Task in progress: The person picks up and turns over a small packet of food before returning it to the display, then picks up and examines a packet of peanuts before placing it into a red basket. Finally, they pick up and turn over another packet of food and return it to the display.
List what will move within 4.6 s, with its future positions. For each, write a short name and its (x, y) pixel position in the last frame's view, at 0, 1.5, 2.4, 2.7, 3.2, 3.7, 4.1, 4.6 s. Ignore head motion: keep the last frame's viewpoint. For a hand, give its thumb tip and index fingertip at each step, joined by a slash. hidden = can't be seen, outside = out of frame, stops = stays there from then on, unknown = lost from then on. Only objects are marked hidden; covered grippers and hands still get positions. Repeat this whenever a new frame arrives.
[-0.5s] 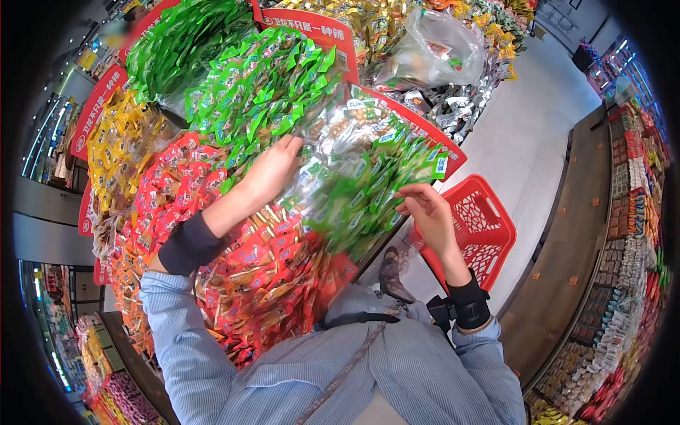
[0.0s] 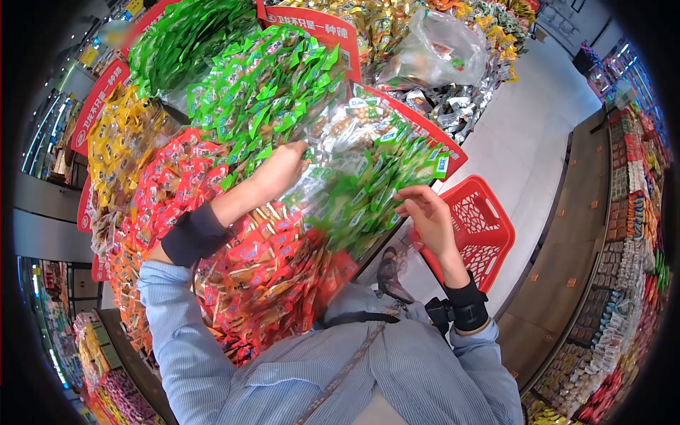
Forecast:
green and white peanut packet: (309, 157) (365, 178) (358, 175) (350, 90) (362, 103) (359, 108) stops
left hand: (302, 163)/(305, 149) (326, 154)/(325, 155) (347, 182)/(355, 161) (344, 101)/(342, 89) (345, 102)/(344, 93) (345, 108)/(346, 103) (337, 131)/(342, 123) (341, 140)/(341, 137)
right hand: (408, 202)/(402, 193) (377, 190)/(375, 168) (378, 205)/(379, 189) (392, 209)/(391, 195) (403, 209)/(401, 199) (401, 210)/(398, 199) (398, 210)/(396, 200) (395, 211)/(392, 202)

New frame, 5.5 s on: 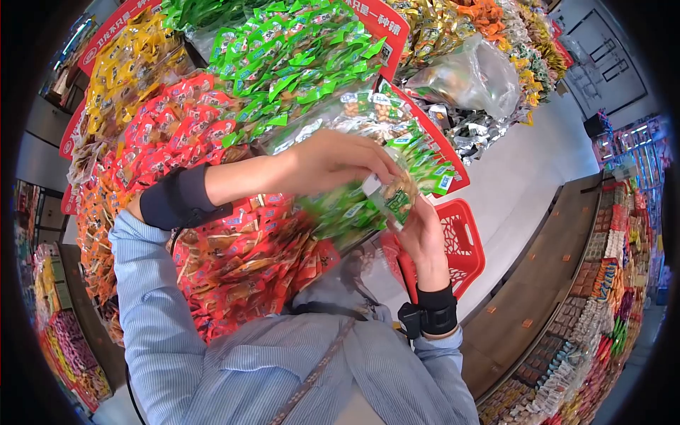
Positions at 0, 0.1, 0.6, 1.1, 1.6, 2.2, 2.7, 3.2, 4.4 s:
green and white peanut packet: (391, 193) (383, 197) (375, 191) (372, 213) (370, 197) (363, 217) (356, 104) (355, 107) hidden
left hand: (366, 173)/(385, 177) (357, 176)/(376, 179) (357, 186)/(370, 153) (360, 221)/(363, 210) (368, 202)/(373, 187) (353, 225)/(366, 211) (351, 127)/(356, 114) (334, 133)/(351, 113) (185, 254)/(177, 247)
right hand: (417, 191)/(398, 176) (406, 199)/(394, 183) (386, 212)/(387, 196) (387, 211)/(385, 200) (399, 214)/(397, 198) (378, 227)/(380, 218) (390, 214)/(386, 203) (392, 220)/(388, 210) (324, 268)/(321, 260)

